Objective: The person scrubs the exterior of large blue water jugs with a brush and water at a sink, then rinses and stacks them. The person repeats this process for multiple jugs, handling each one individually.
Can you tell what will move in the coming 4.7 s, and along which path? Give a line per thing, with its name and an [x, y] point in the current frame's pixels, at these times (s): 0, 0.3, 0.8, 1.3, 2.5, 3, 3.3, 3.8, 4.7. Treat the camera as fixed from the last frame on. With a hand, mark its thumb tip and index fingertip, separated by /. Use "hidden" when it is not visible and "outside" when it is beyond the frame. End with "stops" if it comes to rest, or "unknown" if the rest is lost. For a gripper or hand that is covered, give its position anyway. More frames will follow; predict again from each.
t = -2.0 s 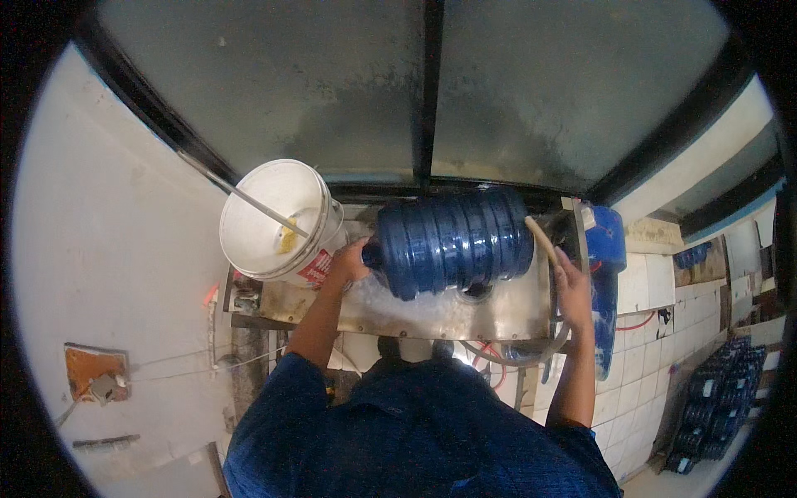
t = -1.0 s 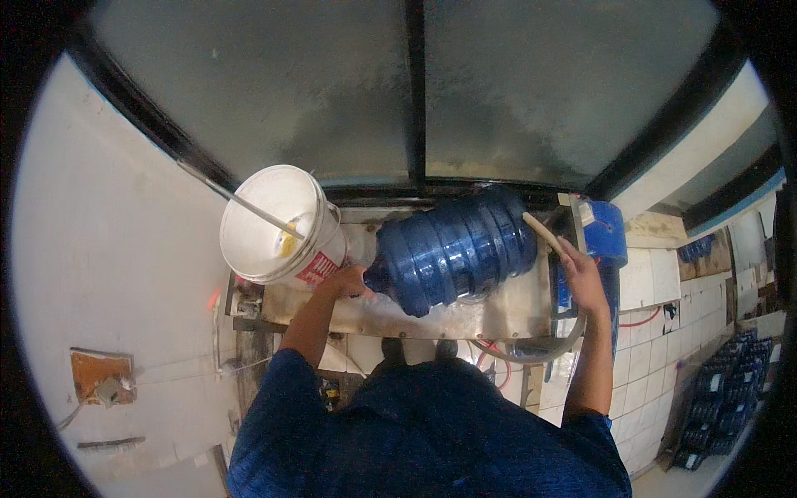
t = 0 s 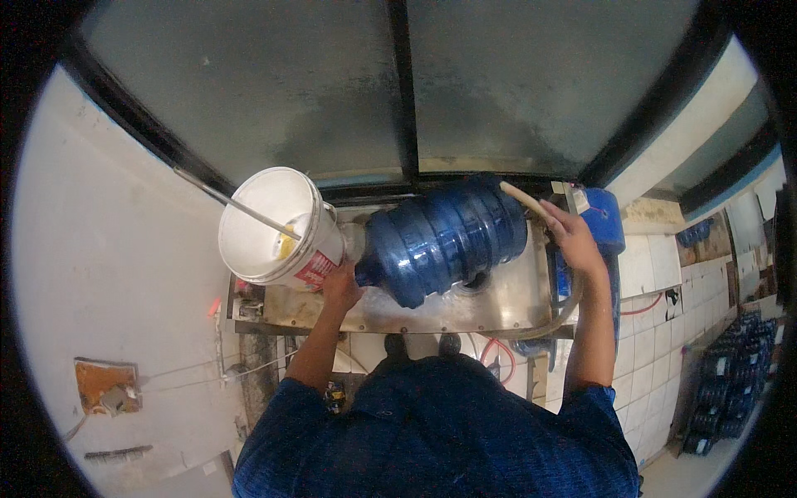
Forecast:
large blue water jug: [443, 240] [446, 239] [445, 240] [443, 236] [432, 226] [426, 223] [421, 211] stops
beige water hose: [548, 218] [562, 235] [563, 248] [515, 249] [481, 192] [475, 179] [475, 201] [521, 247] [476, 280]
left hand: [362, 287]/[355, 264] [363, 284]/[354, 262] [363, 283]/[355, 259] [360, 279]/[353, 254] [449, 166]/[434, 130] [447, 156]/[432, 130] [443, 170]/[406, 132] [447, 279]/[421, 268] [456, 303]/[451, 315]
right hand: [550, 219]/[545, 205] [570, 244]/[566, 230] [573, 256]/[567, 240] [531, 268]/[521, 245] [506, 222]/[494, 188] [493, 204]/[483, 172] [495, 229]/[483, 198] [519, 260]/[512, 255] [518, 244]/[512, 243]

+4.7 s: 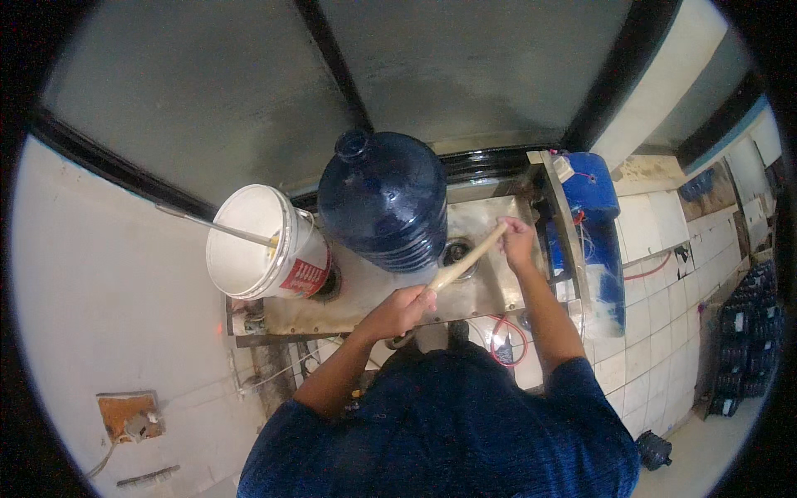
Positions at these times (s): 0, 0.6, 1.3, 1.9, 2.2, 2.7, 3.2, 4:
large blue water jug: [384, 202] [384, 202] [384, 202] [391, 203] [384, 212] [525, 338] [529, 426] [561, 348]
beige water hose: [463, 265] [534, 232] [535, 212] [522, 231] [697, 298] stops
left hand: [431, 295]/[431, 307] [505, 182]/[516, 196] [356, 163]/[310, 146] [379, 153]/[363, 140] [278, 182]/[260, 151] [493, 204]/[504, 174] [567, 357]/[558, 347] [580, 296]/[571, 293]
right hand: [504, 223]/[498, 222] [513, 311]/[509, 301] [509, 226]/[510, 220] [506, 204]/[507, 204] [500, 226]/[516, 209] [556, 385]/[555, 373] [553, 464]/[552, 453] [568, 411]/[558, 400]

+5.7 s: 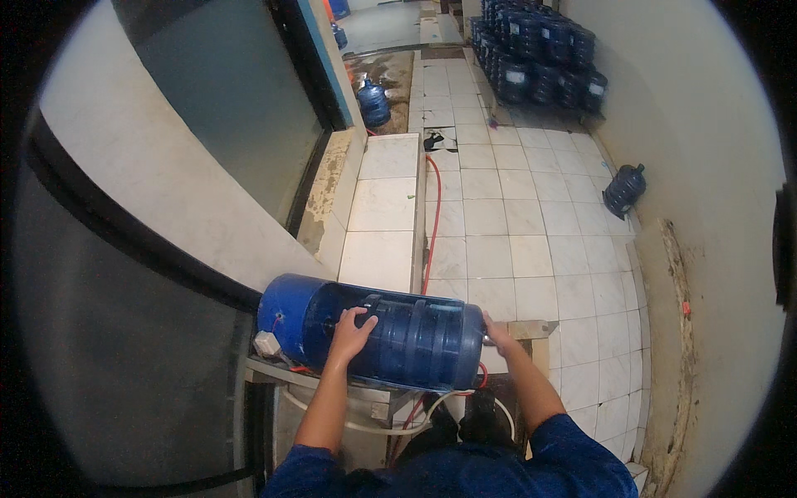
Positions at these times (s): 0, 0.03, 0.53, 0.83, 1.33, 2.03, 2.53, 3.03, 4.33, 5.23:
large blue water jug: [411, 341] [411, 341] [410, 342] [408, 343] [410, 342] [414, 340] [406, 341] [538, 358] [551, 404] [304, 463]
left hand: [375, 319]/[364, 312] [376, 320]/[365, 312] [379, 320]/[362, 307] [358, 311]/[344, 300] [257, 318]/[249, 330] [250, 319]/[248, 339] [367, 303]/[343, 304] [511, 341]/[478, 336] [419, 419]/[420, 398] [316, 467]/[331, 449]
right hand: [484, 313]/[473, 330] [484, 318]/[472, 336] [457, 312]/[475, 315] [458, 312]/[475, 310] [455, 388]/[483, 360] [463, 306]/[480, 314] [472, 354]/[454, 366] [585, 371]/[576, 366] [686, 360]/[672, 306] [315, 458]/[302, 427]

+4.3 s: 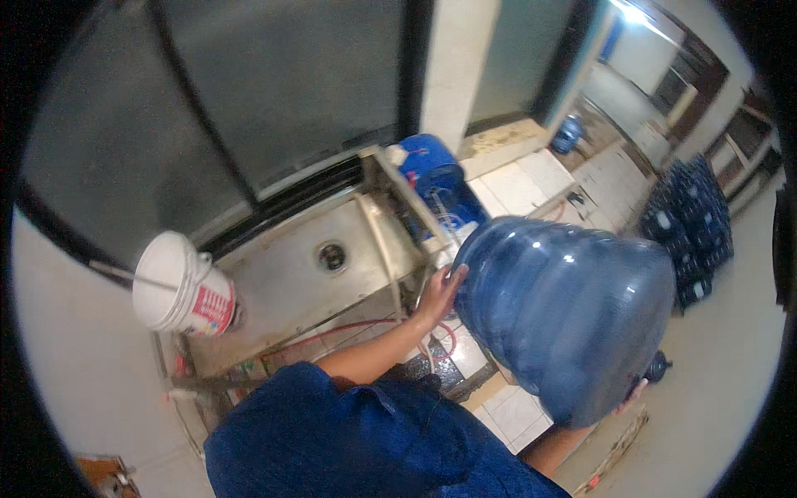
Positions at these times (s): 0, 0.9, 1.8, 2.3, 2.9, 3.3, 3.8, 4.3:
large blue water jug: [563, 311] [337, 224] [311, 212] [295, 212] [311, 209] [309, 212] [313, 207] [304, 216]
beige water hose: [379, 243] [379, 243] [379, 243] [379, 243] [379, 243] [379, 243] [396, 264] [376, 176]
left hand: [460, 269]/[460, 270] [309, 254]/[333, 258] [293, 165]/[277, 176] [405, 249]/[388, 246] [327, 164]/[305, 157] [306, 214]/[285, 201] [305, 219]/[291, 204] [296, 231]/[282, 221]
right hand: [639, 392]/[651, 354] [377, 214]/[391, 194] [428, 200]/[426, 213] [425, 200]/[425, 220] [420, 191]/[423, 185] [420, 188]/[422, 180] [383, 216]/[383, 216] [433, 182]/[418, 203]

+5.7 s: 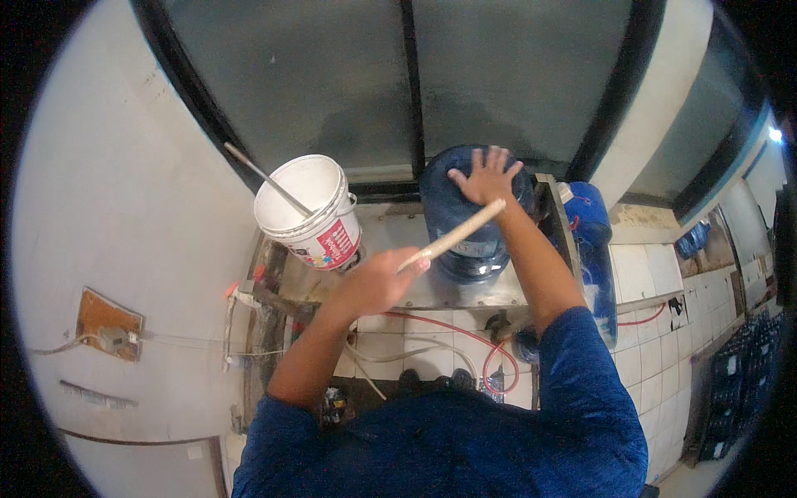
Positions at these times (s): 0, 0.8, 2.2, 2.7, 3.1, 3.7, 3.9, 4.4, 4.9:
beige water hose: [448, 239] [460, 204] [510, 199] [504, 193] [477, 173] [424, 144] [423, 143] [418, 143] [441, 147]
left hand: [423, 262]/[421, 261] [440, 223]/[430, 234] [446, 189]/[431, 170] [422, 187]/[424, 181] [431, 194]/[428, 182] [441, 170]/[447, 164] [444, 178]/[445, 169] [427, 216]/[437, 211] [438, 212]/[437, 203]
right hand: [453, 176]/[475, 153] [450, 184]/[458, 159] [468, 203]/[458, 189] [461, 210]/[448, 198] [457, 200]/[448, 185] stops

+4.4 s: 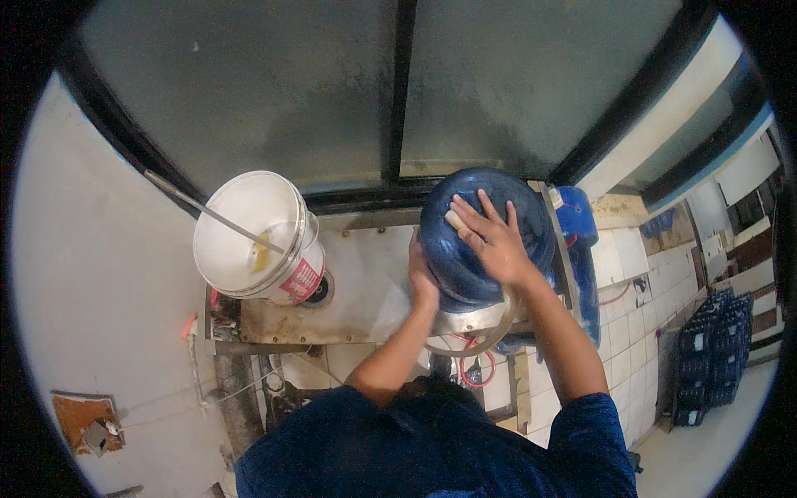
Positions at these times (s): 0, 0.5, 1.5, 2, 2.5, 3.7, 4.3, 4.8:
left hand: [414, 244]/[421, 231] [431, 243]/[425, 226] [423, 225]/[435, 218] [417, 243]/[428, 237] [413, 265]/[423, 257] [426, 269]/[416, 251] [424, 218]/[425, 197] [424, 235]/[425, 205]
right hand: [462, 233]/[452, 207] [467, 241]/[453, 216] [468, 246]/[451, 226] [467, 250]/[450, 225] [465, 249]/[450, 222] [466, 246]/[448, 222] [466, 250]/[445, 227] [459, 228]/[457, 190]

